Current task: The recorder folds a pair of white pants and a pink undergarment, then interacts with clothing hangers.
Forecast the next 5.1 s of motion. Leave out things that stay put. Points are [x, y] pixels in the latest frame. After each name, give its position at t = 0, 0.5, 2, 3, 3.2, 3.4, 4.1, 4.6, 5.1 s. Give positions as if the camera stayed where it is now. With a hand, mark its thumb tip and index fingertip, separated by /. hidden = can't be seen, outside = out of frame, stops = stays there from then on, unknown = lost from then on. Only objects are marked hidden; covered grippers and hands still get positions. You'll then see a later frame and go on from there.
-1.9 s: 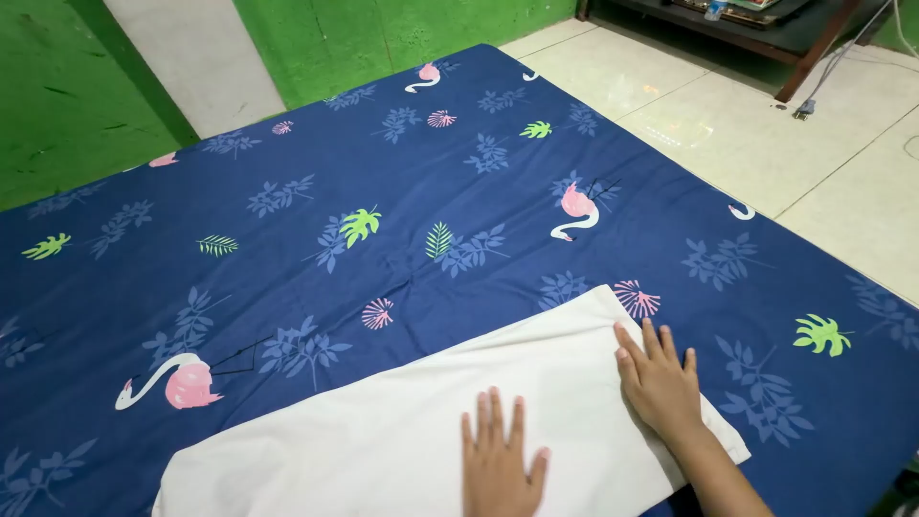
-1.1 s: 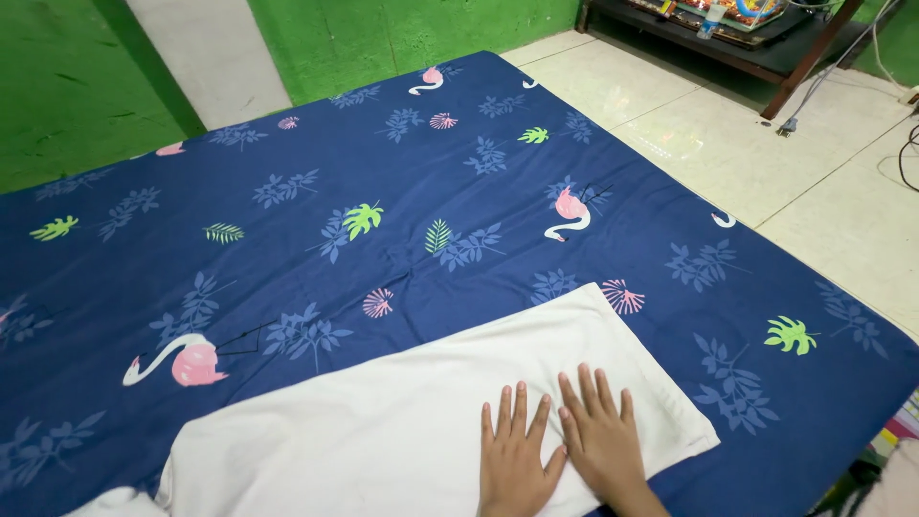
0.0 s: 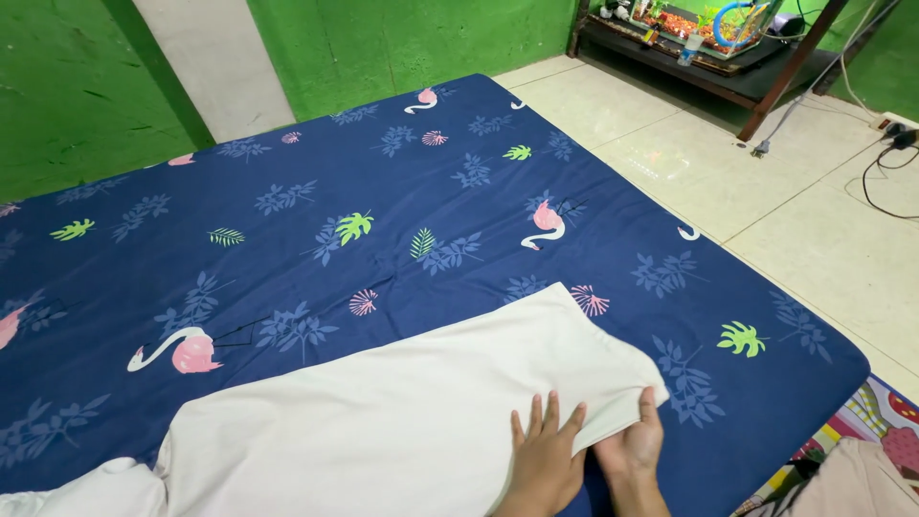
white pants: [373, 428] [387, 436] [361, 469] outside outside [286, 506] [296, 490] outside [325, 472]
left hand: [585, 445]/[582, 406] [617, 469]/[611, 421] outside outside outside outside [11, 514]/outside outside [112, 484]/[87, 490]
right hand: [648, 387]/[614, 366] [651, 416]/[696, 411] outside outside outside outside outside [199, 444]/[185, 438] [285, 355]/[309, 352]

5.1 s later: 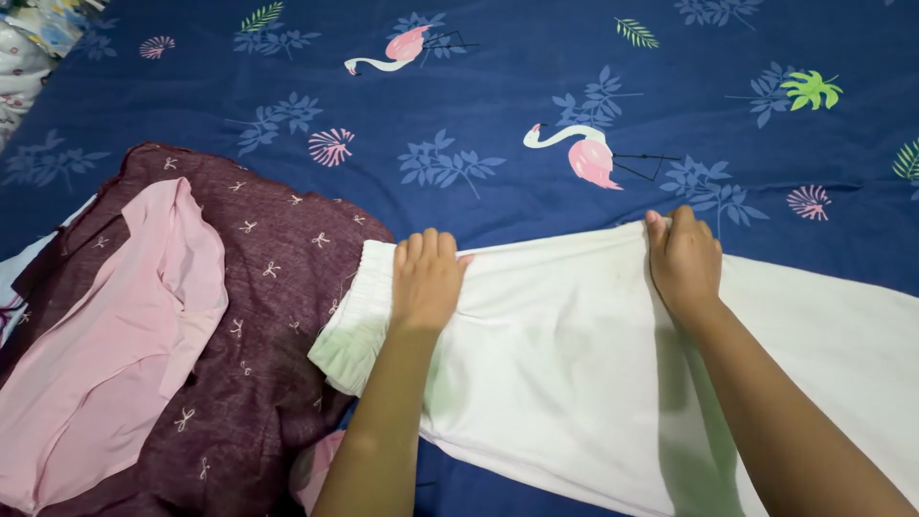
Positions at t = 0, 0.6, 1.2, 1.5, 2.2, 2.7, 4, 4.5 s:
white pants: [646, 366] [714, 397] [714, 397] [714, 397] [714, 397] [714, 397] [651, 379] [629, 379]
left hand: [474, 258]/[455, 251] [560, 293]/[565, 263] [665, 387]/[638, 326] [786, 466]/[760, 391] outside outside outside/[893, 428] [691, 356]/[702, 355]
right hand: [648, 220]/[667, 229] [587, 301]/[577, 266] [655, 395]/[651, 334] [786, 465]/[781, 403] outside outside outside [724, 405]/[725, 363]

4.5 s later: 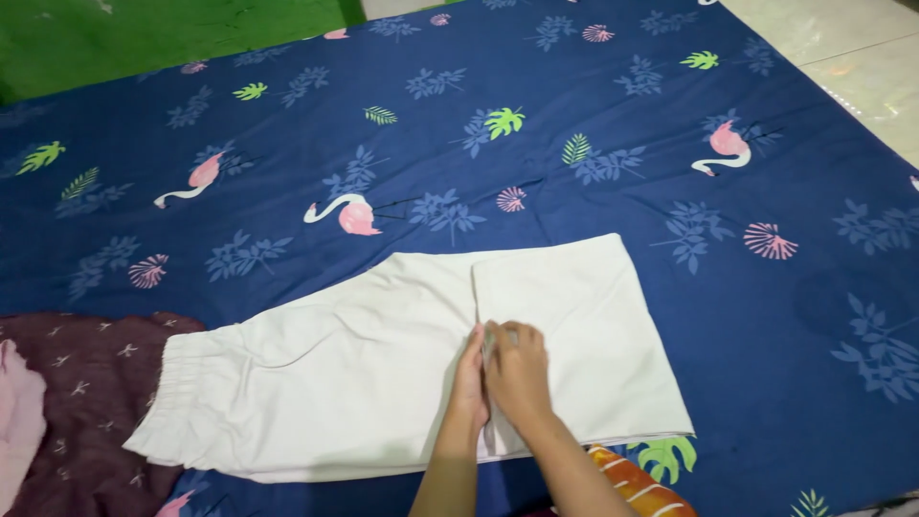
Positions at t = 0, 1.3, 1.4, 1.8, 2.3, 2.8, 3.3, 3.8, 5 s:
white pants: [431, 359] [426, 370] [422, 366] [407, 367] [384, 358] [384, 367] [384, 367] [384, 367] [375, 353]
left hand: [475, 327]/[498, 324] [366, 325]/[375, 318] [350, 321]/[363, 312] [305, 339]/[322, 335] [284, 333]/[284, 320] [321, 375]/[319, 348] [396, 465]/[394, 408] [424, 407]/[418, 382] [525, 333]/[516, 294]
right hand: [495, 354]/[491, 324] [362, 371]/[365, 333] [346, 368]/[349, 331] [301, 382]/[303, 344] [281, 383]/[278, 335] [344, 400]/[332, 364] [467, 449]/[442, 399] [464, 428]/[459, 383] [537, 255]/[534, 252]

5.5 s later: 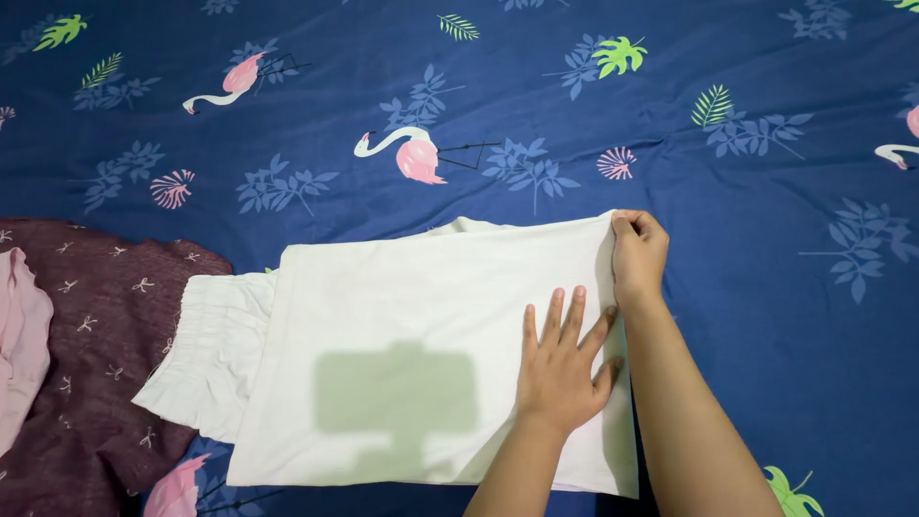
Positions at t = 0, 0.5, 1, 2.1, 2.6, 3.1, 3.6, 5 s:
white pants: [416, 356] [409, 358] [408, 349] [390, 380] [321, 382] [384, 374] [432, 368] [432, 368]
left hand: [613, 362]/[608, 308] [611, 380]/[590, 320] [624, 496]/[598, 412] outside/[534, 420] outside/[415, 445] outside/[526, 454] [495, 398]/[493, 361] [500, 378]/[494, 332]
right hand: [618, 215]/[613, 220] [602, 274]/[617, 239] [608, 342]/[633, 311] [553, 267]/[538, 235] [366, 247]/[363, 197] unknown

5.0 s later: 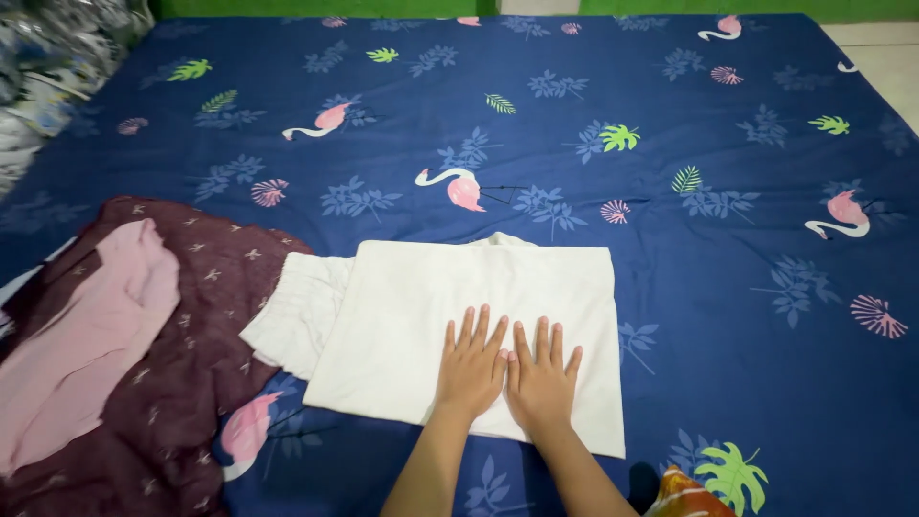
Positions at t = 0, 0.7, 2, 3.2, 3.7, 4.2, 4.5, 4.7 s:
white pants: [452, 333] [451, 336] [472, 303] [360, 287] [360, 287] [368, 299] [378, 290] [365, 262]
left hand: [505, 352]/[503, 316] [515, 455]/[495, 400] [515, 379]/[521, 321] [317, 349]/[277, 348] [384, 330]/[358, 309] [392, 332]/[364, 307] [422, 311]/[406, 304] [390, 285]/[446, 267]
right hand: [515, 355]/[523, 324] [584, 393]/[613, 378] [518, 243]/[502, 231] [331, 332]/[330, 286] [440, 372]/[445, 349] [429, 361]/[435, 340] [431, 327]/[423, 287] [463, 364]/[432, 314]

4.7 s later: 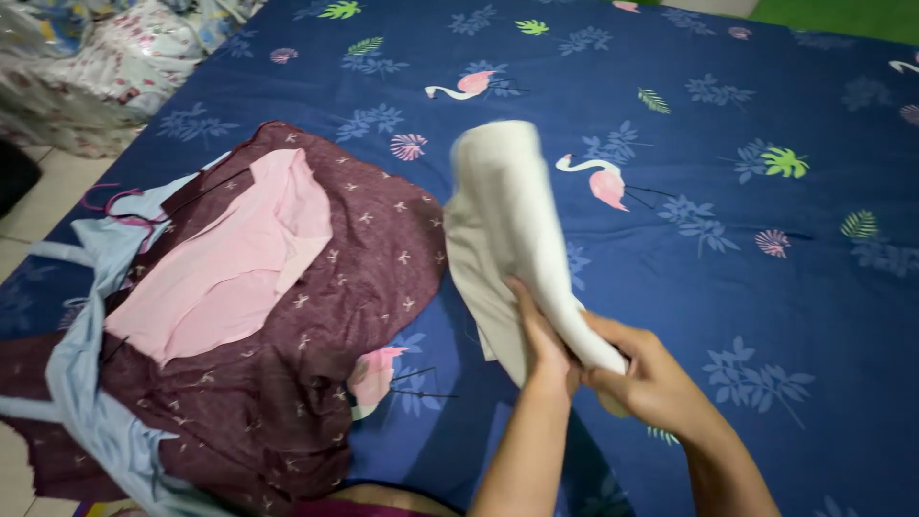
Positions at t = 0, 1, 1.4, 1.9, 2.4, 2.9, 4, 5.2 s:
white pants: [514, 251] [532, 349] [572, 385] [656, 463] outside outside outside outside
left hand: [522, 277]/[572, 271] [388, 323]/[444, 318] [482, 378]/[475, 339] [534, 434]/[535, 361] [734, 458]/[741, 368] outside outside outside
right hand: [594, 378]/[566, 319] [609, 387]/[628, 375] [652, 420]/[649, 382] [749, 510]/[751, 438] outside outside outside outside

